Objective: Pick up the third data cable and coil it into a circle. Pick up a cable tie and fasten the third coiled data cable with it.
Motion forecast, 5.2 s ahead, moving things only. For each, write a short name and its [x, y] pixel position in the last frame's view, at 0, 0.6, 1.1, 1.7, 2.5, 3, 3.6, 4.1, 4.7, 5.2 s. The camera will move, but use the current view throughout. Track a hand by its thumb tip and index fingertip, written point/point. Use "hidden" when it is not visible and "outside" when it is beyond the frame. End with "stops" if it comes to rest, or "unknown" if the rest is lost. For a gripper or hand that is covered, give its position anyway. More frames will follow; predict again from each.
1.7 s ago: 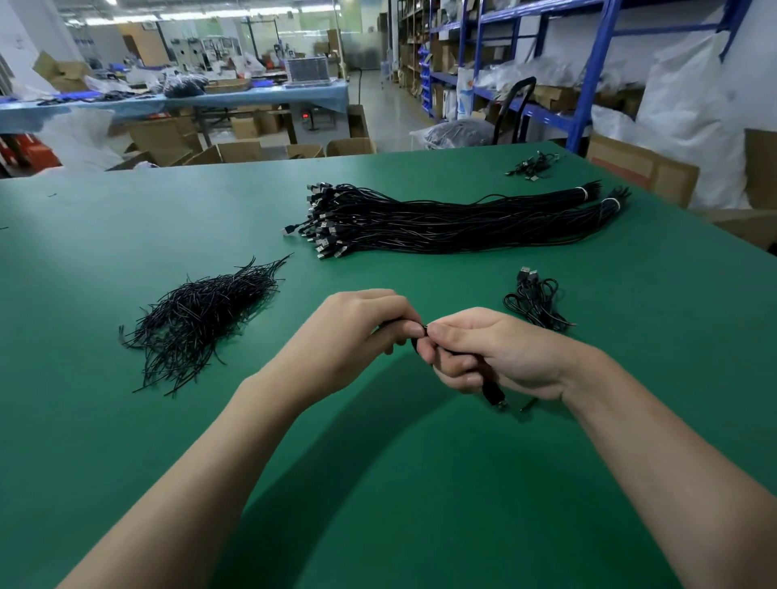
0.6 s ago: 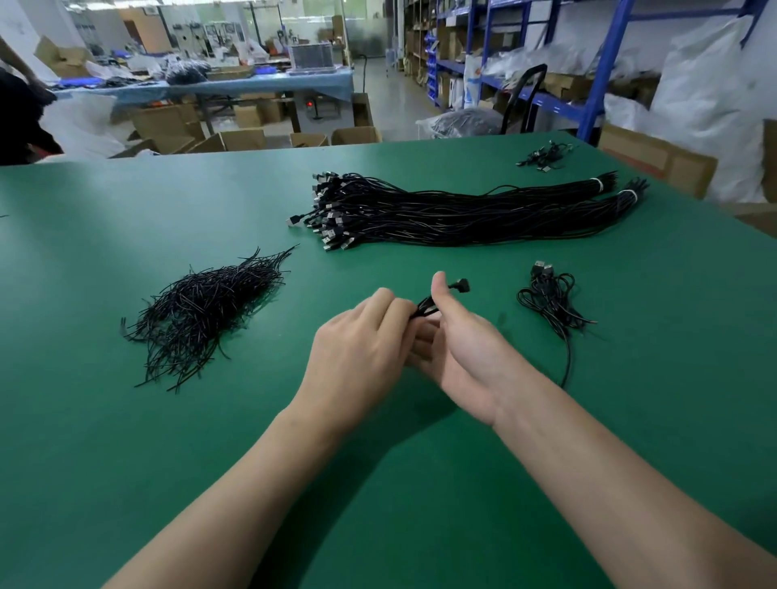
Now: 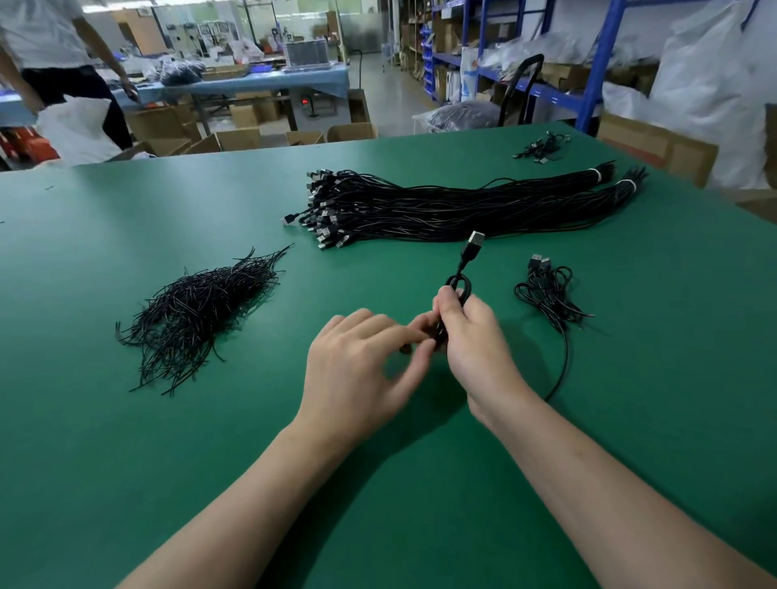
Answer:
black USB data cable: [452, 304] [392, 307] [399, 335] [421, 314] [427, 315] [425, 311] [411, 312] [409, 313] [403, 314] [392, 321]
black twist tie: hidden hidden hidden hidden hidden [151, 231] [403, 329] [402, 330] [403, 314] [402, 316]
left hand: [424, 334]/[419, 335] [412, 294]/[400, 338] [401, 301]/[403, 333] [366, 283]/[374, 285] [179, 315]/[177, 312] [152, 248]/[147, 244] [391, 337]/[399, 340] [380, 324]/[392, 327] [388, 330]/[405, 313] [390, 334]/[394, 332]
right hand: [443, 288]/[432, 318] [419, 321]/[418, 329] [397, 328]/[385, 347] [418, 321]/[415, 346] [430, 325]/[425, 350] [427, 320]/[421, 347] [413, 320]/[399, 345] [408, 321]/[400, 347] [401, 321]/[394, 346] [394, 328]/[398, 362]

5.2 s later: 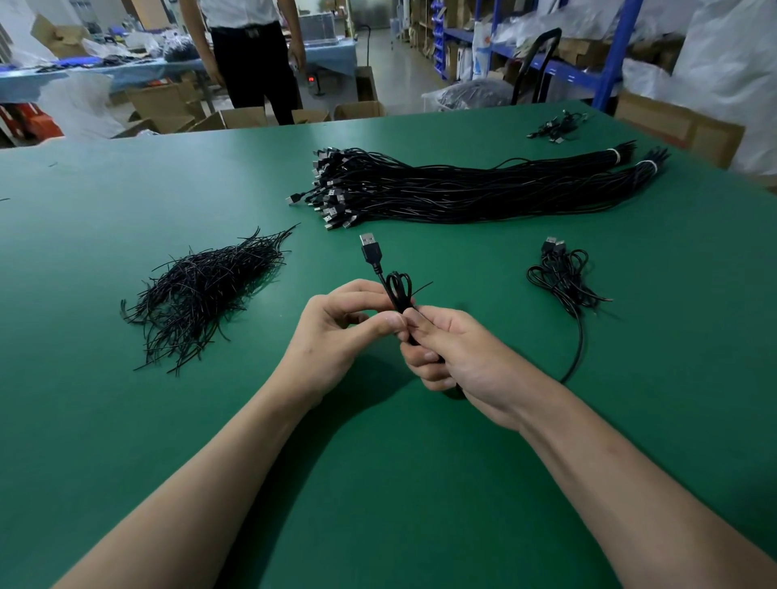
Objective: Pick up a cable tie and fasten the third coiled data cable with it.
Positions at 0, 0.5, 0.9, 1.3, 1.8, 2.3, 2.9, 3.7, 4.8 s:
black USB data cable: [402, 301] [404, 303] [401, 305] [394, 323] [407, 319] [398, 324] [422, 295] [432, 313] [417, 311]
black twist tie: [413, 296] [419, 306] [419, 305] [404, 312] [419, 311] [411, 319] [425, 300] [431, 312] [420, 299]
left hand: [400, 314]/[404, 313] [407, 306]/[403, 327] [409, 302]/[406, 323] [402, 308]/[405, 332] [414, 311]/[409, 319] [401, 311]/[406, 324] [402, 285]/[413, 292] [410, 305]/[428, 292] [417, 300]/[409, 282]
right hand: [404, 308]/[408, 343] [404, 326]/[397, 346] [398, 326]/[383, 346] [404, 318]/[411, 314] [421, 310]/[417, 327] [410, 326]/[421, 332] [426, 302]/[419, 317] [425, 308]/[426, 317] [426, 293]/[427, 315]

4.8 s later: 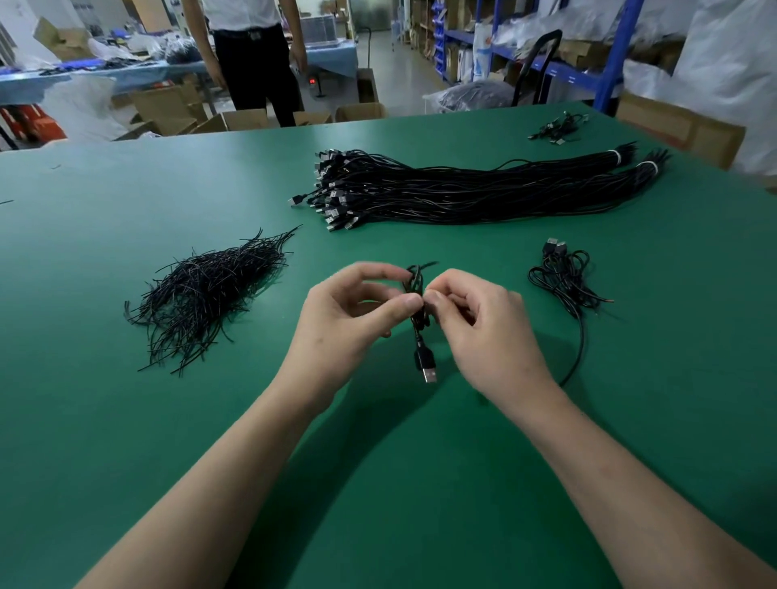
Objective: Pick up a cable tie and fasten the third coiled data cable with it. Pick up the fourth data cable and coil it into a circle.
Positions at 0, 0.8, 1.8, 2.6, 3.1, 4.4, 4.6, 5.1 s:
black USB data cable: [419, 312] [413, 313] [406, 312] [570, 274] hidden [573, 275] stops
black USB data cable: hidden hidden hidden hidden hidden [390, 196] [393, 202] [314, 125]
left hand: [419, 301]/[411, 283] [409, 303]/[420, 310] [413, 310]/[411, 303] [424, 266]/[430, 275] [369, 227]/[358, 208] [366, 210]/[382, 216] [354, 206]/[369, 213] [268, 131]/[286, 127]
right hand: [428, 294]/[429, 316] [427, 297]/[422, 320] [425, 296]/[414, 323] [599, 259]/[621, 289] [466, 251]/[488, 256] [373, 233]/[379, 197] [368, 230]/[390, 202] [369, 232]/[388, 202]

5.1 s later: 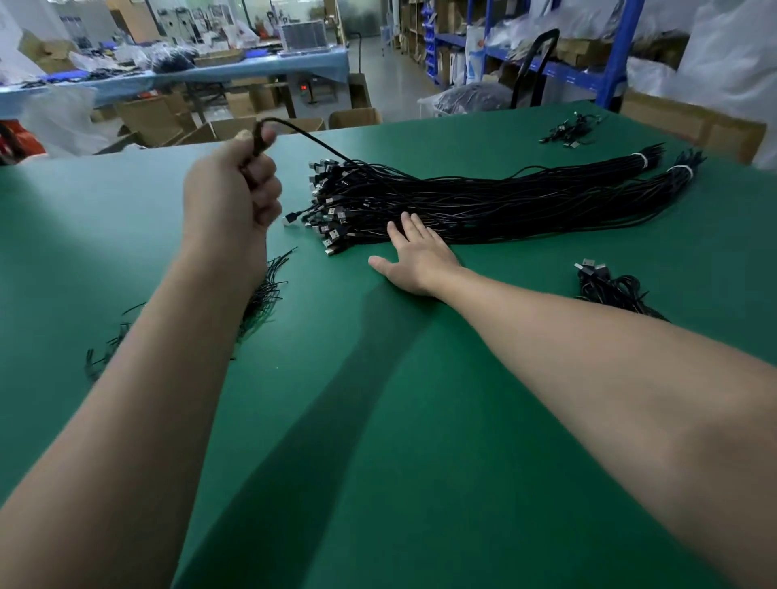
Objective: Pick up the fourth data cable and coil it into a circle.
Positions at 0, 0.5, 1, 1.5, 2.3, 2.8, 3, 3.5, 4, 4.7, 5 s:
black USB data cable: [310, 136] [416, 268] [461, 319] [507, 348] [531, 297] [513, 370] [526, 373] [533, 402] [536, 315] [502, 423] [525, 351]
left hand: [252, 145]/[274, 139] [383, 315]/[404, 326] [396, 334]/[407, 279] [458, 345]/[461, 350] [480, 370]/[495, 360] [514, 400]/[503, 409] [499, 358]/[490, 365] [472, 336]/[493, 340] [496, 389]/[509, 387] [479, 388]/[463, 385] [454, 360]/[475, 362]
right hand: [374, 255]/[394, 219] [416, 219]/[378, 232] [432, 305]/[417, 337] [489, 321]/[456, 362] [534, 201]/[487, 214] [483, 277]/[456, 307] [495, 300]/[472, 353] [507, 359]/[494, 417] [540, 239]/[494, 259] [472, 377]/[471, 464] [515, 319]/[513, 362]

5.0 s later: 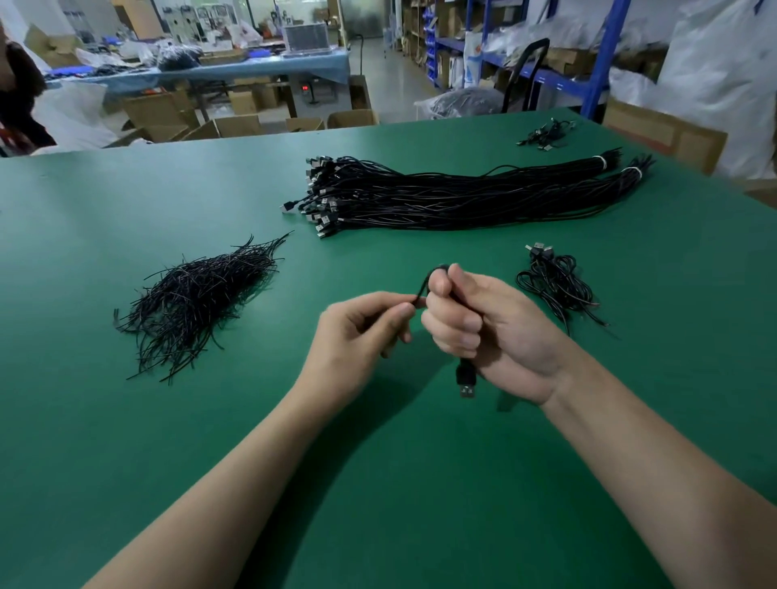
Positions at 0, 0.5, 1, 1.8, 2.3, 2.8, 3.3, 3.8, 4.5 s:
black USB data cable: [454, 295] [459, 305] [435, 339] [424, 347] [425, 350] [399, 303] [435, 304] [442, 300] [417, 331]
left hand: [408, 308]/[422, 308] [453, 337]/[447, 342] [398, 307]/[393, 305] [409, 329]/[407, 339] [405, 320]/[406, 333] [370, 290]/[370, 300] [421, 312]/[416, 309] [413, 289]/[415, 284] [410, 288]/[411, 316]
right hand: [443, 269]/[436, 295] [449, 263]/[431, 289] [417, 312]/[416, 359] [416, 324]/[425, 359] [414, 316]/[423, 349] [436, 284]/[423, 346] [451, 267]/[421, 293] [431, 286]/[432, 320] [409, 308]/[399, 336]

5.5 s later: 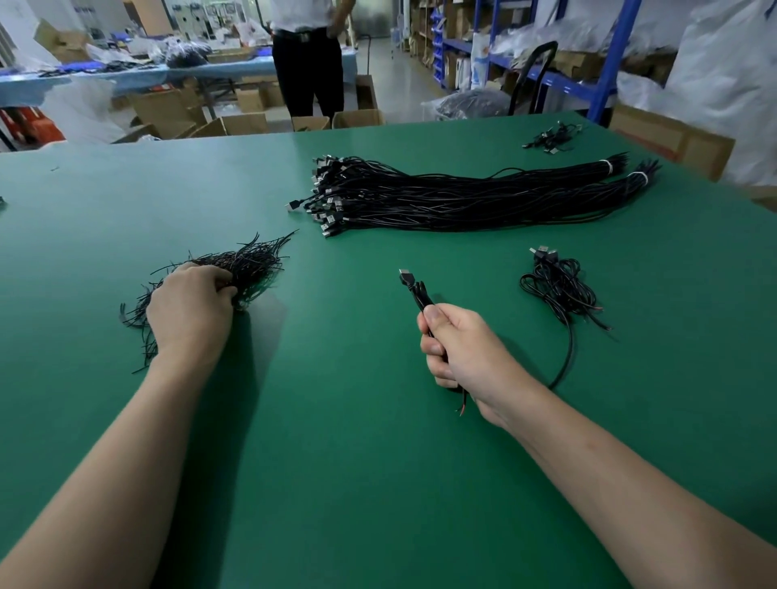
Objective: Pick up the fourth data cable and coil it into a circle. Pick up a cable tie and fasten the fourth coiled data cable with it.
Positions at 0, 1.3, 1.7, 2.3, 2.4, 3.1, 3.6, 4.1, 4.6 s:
black USB data cable: [430, 316] [429, 315] [435, 317] [423, 307] [421, 305] [406, 310] [414, 323] [412, 322] [409, 319]
black twist tie: hidden [263, 227] [417, 293] [417, 302] [416, 303] [422, 315] stops
left hand: [227, 289]/[226, 277] [251, 238]/[259, 230] [413, 307]/[414, 305] [409, 306]/[416, 298] [409, 305]/[414, 300] [415, 327]/[409, 304] [411, 326]/[410, 300] [415, 325]/[415, 300] [410, 318]/[410, 295]
right hand: [429, 309]/[424, 335] [427, 307]/[424, 334] [430, 298]/[422, 321] [423, 306]/[406, 326] [422, 304]/[404, 326] [418, 320]/[412, 328] [422, 320]/[408, 336] [415, 334]/[408, 349] [412, 322]/[394, 341]

